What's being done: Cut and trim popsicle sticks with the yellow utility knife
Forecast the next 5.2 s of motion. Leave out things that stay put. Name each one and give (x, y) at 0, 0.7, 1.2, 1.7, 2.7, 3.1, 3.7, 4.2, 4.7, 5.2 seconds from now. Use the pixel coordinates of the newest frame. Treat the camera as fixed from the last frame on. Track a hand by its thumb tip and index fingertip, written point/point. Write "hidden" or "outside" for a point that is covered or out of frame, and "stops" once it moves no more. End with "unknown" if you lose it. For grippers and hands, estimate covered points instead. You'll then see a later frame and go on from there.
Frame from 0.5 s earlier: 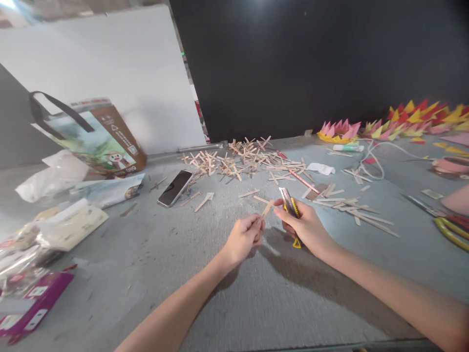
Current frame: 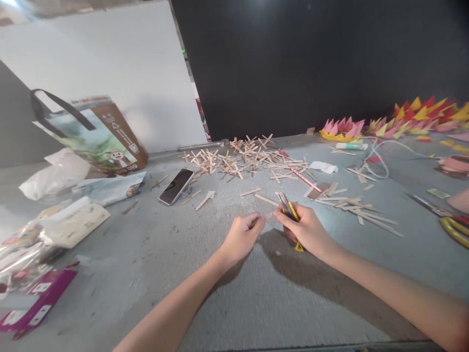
yellow and black utility knife: (291, 217) (285, 227) (279, 217) (279, 222) (277, 226) (279, 228) (281, 223) stops
wooden popsicle stick: (268, 216) (257, 212) (249, 207) (251, 207) (253, 208) (250, 208) (252, 205) (248, 201) (254, 201) (257, 202)
left hand: (266, 218)/(255, 233) (266, 214)/(267, 216) (256, 213)/(251, 200) (259, 215)/(252, 198) (254, 219)/(256, 201) (255, 216)/(251, 200) (254, 212)/(251, 200) (254, 207)/(250, 213) (257, 211)/(256, 215) (255, 211)/(257, 214)
right hand: (275, 212)/(280, 218) (270, 223)/(273, 225) (275, 222)/(267, 209) (274, 226)/(264, 212) (280, 234)/(264, 216) (287, 236)/(263, 218) (288, 234)/(264, 213) (277, 225)/(267, 205) (278, 224)/(266, 208) (276, 224)/(266, 210)

